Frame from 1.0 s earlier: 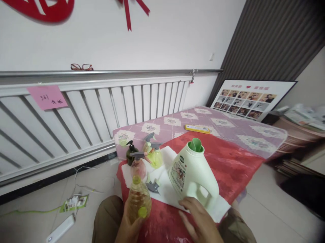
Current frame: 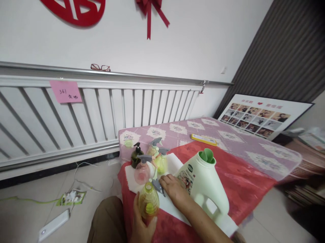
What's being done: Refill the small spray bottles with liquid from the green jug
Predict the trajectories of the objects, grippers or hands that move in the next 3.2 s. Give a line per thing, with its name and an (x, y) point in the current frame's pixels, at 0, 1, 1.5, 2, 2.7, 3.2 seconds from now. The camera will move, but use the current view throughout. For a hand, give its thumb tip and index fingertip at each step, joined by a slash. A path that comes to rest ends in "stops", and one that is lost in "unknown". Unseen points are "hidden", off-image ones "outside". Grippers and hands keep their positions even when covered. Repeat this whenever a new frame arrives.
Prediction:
grey trigger spray head: (158, 186) (208, 159) (174, 171) (170, 182) (174, 185) (171, 184)
right hand: (163, 185)/(159, 184) (197, 172)/(197, 162) (171, 180)/(168, 173) (166, 192)/(163, 185) (165, 195)/(170, 191) (170, 194)/(164, 185)

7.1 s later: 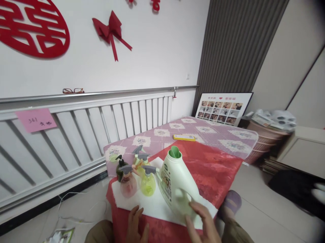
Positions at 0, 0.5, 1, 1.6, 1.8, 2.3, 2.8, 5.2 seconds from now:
pale green detergent jug: (178, 184) (179, 183) (180, 173) stops
left hand: (142, 222)/(142, 210) (143, 223)/(142, 210) (143, 224)/(143, 210) (144, 225)/(144, 210) (144, 225)/(144, 211) (144, 225)/(145, 212) (138, 217)/(136, 205) unknown

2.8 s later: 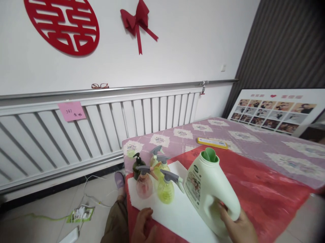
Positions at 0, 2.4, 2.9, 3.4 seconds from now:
pink spray bottle: (144, 184) hidden (142, 178) (143, 179)

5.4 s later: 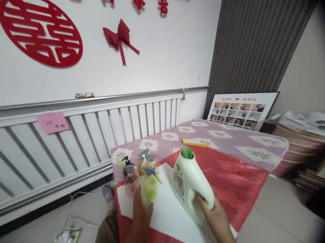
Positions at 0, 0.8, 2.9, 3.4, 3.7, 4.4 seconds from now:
ribbed yellow spray bottle: (150, 187) (150, 186) (150, 186) (149, 186) (150, 184) (161, 210)
grey trigger spray head: (150, 171) (150, 172) (150, 172) (150, 171) (150, 170) (164, 195)
left hand: (147, 203)/(139, 187) (155, 194)/(155, 205) (177, 224)/(174, 219) (150, 195)/(141, 182) (153, 191)/(144, 178) (163, 218)/(153, 197)
right hand: (199, 195)/(200, 192) (194, 217)/(193, 226) (162, 219)/(161, 232) (166, 221)/(164, 225) (171, 222)/(169, 227) (169, 215)/(172, 203)

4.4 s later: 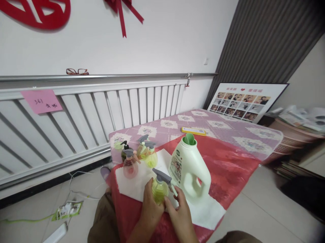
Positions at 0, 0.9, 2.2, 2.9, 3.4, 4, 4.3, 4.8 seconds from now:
pale green detergent jug: (189, 168) (189, 168) (189, 168) (189, 168) (189, 168) (189, 169) (188, 168) (197, 171)
grey trigger spray head: (164, 178) (163, 177) (150, 200) (126, 192) (130, 187) stops
left hand: (161, 197)/(152, 179) (161, 197)/(152, 180) (133, 193)/(137, 186) (126, 189)/(128, 186) (127, 186)/(126, 180) (161, 202)/(150, 180) stops
right hand: (167, 195)/(170, 185) (157, 182)/(157, 179) (158, 184)/(153, 179) (160, 191)/(155, 182) (188, 202)/(186, 191) (199, 181)/(200, 177) (195, 176)/(198, 173) (209, 175)/(209, 169)

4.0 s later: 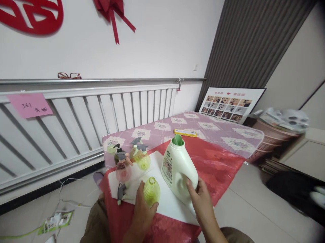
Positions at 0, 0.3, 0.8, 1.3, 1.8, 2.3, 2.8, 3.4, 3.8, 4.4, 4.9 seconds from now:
pale green detergent jug: (179, 169) (179, 168) (184, 169) (191, 191) (199, 199) (196, 200) (199, 199) (197, 198) (200, 197) stops
right hand: (187, 179)/(189, 176) (184, 174)/(187, 172) (196, 172)/(197, 167) (201, 170)/(203, 168) (200, 186)/(200, 184) (198, 191)/(195, 182) (194, 186)/(200, 181) (191, 185)/(199, 181) (191, 183)/(201, 179) stops

